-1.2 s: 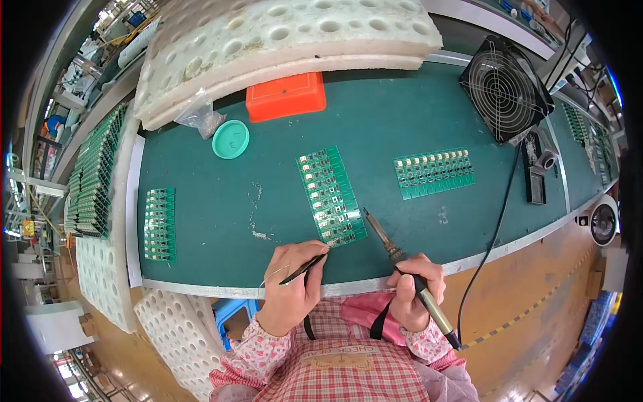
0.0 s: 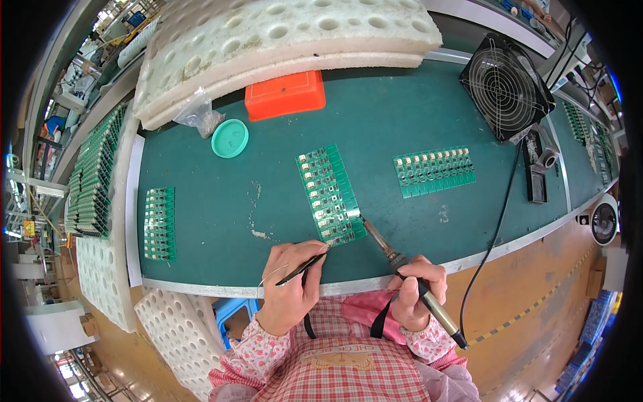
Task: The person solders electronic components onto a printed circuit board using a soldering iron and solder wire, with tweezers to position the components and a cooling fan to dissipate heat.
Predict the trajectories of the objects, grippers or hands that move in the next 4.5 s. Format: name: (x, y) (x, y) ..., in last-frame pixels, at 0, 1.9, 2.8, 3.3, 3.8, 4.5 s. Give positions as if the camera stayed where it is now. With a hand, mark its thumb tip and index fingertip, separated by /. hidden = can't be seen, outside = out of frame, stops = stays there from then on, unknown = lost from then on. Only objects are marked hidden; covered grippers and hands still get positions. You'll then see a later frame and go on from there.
soldering iron: (412, 278) (393, 299) (385, 302) (384, 302) (390, 305) (393, 258)
black tweezers: (300, 268) hidden (305, 268) (307, 268) (307, 267) (228, 257)
thin solder wire: (285, 266) hidden (289, 264) (290, 265) (290, 264) (215, 264)
right hand: (401, 279)/(405, 267) (372, 293)/(379, 288) (368, 292)/(370, 290) (368, 292)/(369, 290) (372, 294)/(376, 294) (376, 260)/(381, 247)

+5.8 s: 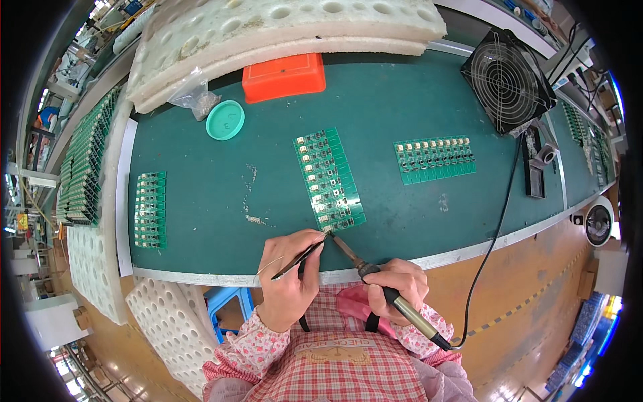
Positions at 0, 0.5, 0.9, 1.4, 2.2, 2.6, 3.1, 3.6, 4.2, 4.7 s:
soldering iron: (387, 288) (398, 289) (402, 289) (400, 288) (388, 291) (386, 292) (379, 294) (385, 295) stops
black tweezers: (297, 259) (304, 264) (297, 259) (293, 255) (302, 256) (306, 253) (306, 251) (306, 247) (280, 257) (294, 258)
left hand: (315, 248)/(318, 236) (317, 254)/(323, 243) (315, 253)/(318, 241) (312, 248)/(317, 238) (313, 245)/(321, 235) (314, 245)/(324, 233) (313, 245)/(324, 233) (311, 242)/(322, 232) (298, 246)/(302, 236) (311, 245)/(316, 234)
right hand: (363, 280)/(373, 273) (376, 280)/(387, 276) (385, 283)/(393, 275) (379, 281)/(389, 275) (365, 280)/(375, 275) (361, 280)/(371, 274) (356, 281)/(365, 276) (362, 280)/(373, 279) (368, 281)/(379, 278) (363, 280)/(374, 275)

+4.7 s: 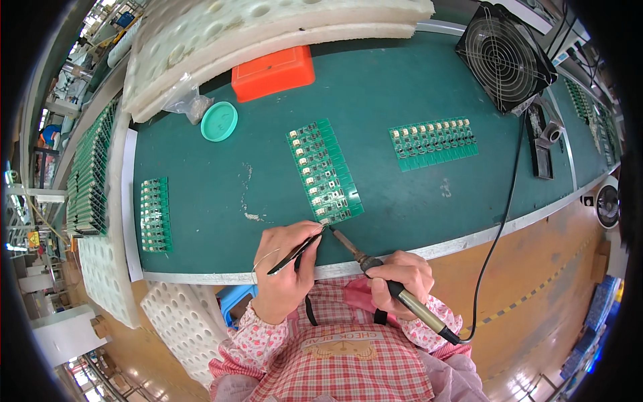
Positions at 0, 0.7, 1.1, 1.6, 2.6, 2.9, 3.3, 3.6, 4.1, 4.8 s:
soldering iron: (390, 284) (388, 284) (390, 284) (389, 286) (377, 236) (378, 233) (379, 232) (399, 242) (400, 242) (397, 290)
left hand: (312, 239)/(315, 228) (314, 239)/(318, 229) (312, 241)/(317, 231) (313, 242)/(320, 228) (320, 261)/(321, 246) (321, 260)/(322, 247) (319, 261)/(320, 247) (319, 256)/(325, 245) (319, 253)/(325, 243) (310, 237)/(315, 229)
right hand: (366, 273)/(376, 267) (365, 272)/(372, 267) (365, 273)/(375, 267) (367, 273)/(375, 270) (346, 244)/(364, 214) (344, 243)/(368, 212) (346, 243)/(370, 209) (368, 246)/(389, 222) (370, 246)/(393, 225) (376, 286)/(389, 275)

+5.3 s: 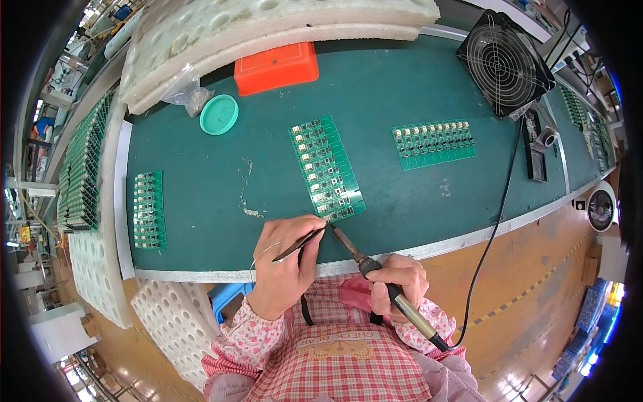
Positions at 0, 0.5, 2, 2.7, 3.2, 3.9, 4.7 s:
soldering iron: (387, 284) (384, 283) (384, 286) (383, 283) (397, 286) (368, 229) (394, 245)
black tweezers: (297, 244) hidden (293, 246) (294, 249) (301, 254) (282, 253) (294, 255)
right hand: (366, 276)/(374, 272) (366, 273)/(373, 269) (363, 278)/(370, 273) (365, 274)/(371, 270) (377, 280)/(387, 274) (339, 236)/(357, 204) (371, 243)/(382, 231)

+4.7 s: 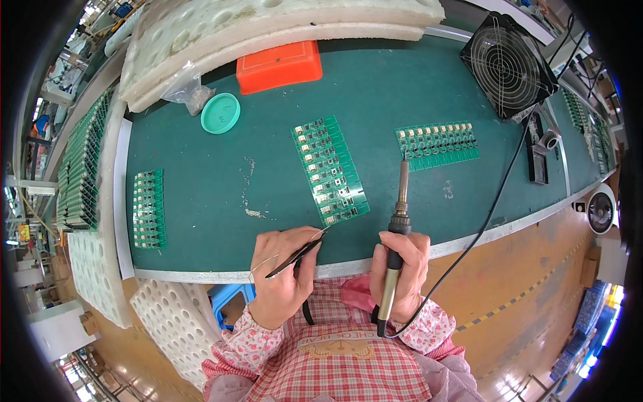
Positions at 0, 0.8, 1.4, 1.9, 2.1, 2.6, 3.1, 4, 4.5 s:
soldering iron: (397, 246) (408, 287) (391, 286) (387, 285) (387, 285) (389, 287) (401, 286) (384, 285) (404, 285)
black tweezers: (295, 256) (297, 249) (299, 250) (302, 250) (302, 250) (303, 251) (304, 248) stops
right hand: (374, 244)/(385, 233) (382, 287)/(390, 276) (368, 277)/(376, 272) (365, 277)/(373, 272) (364, 275)/(373, 272) (368, 279)/(373, 276) (378, 283)/(388, 276) (367, 277)/(368, 275) (383, 281)/(388, 276)

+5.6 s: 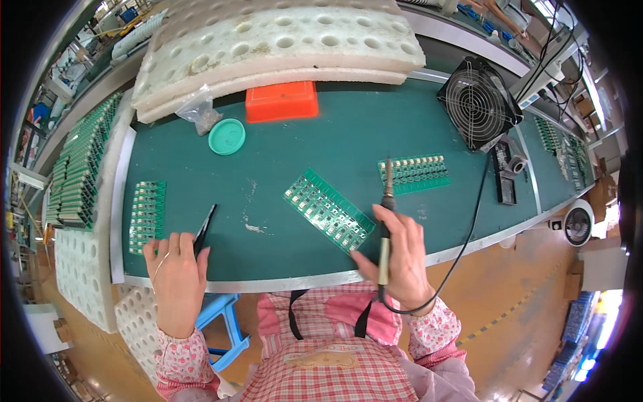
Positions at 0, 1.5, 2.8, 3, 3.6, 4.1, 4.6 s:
soldering iron: (387, 229) (397, 302) (414, 278) (420, 278) (420, 278) (457, 268) (524, 190)
thin solder wire: (157, 269) (309, 271) (301, 263) (300, 264) (305, 271) (308, 267) (282, 273)
left hand: (197, 250)/(192, 245) (348, 265)/(343, 265) (338, 263)/(331, 268) (337, 263)/(330, 267) (340, 266)/(334, 268) (346, 263)/(338, 268) (326, 266)/(319, 267)
right hand: (362, 253)/(376, 206) (385, 296)/(389, 291) (402, 273)/(407, 269) (409, 274)/(414, 269) (412, 274)/(413, 270) (459, 258)/(453, 259) (522, 179)/(523, 173)

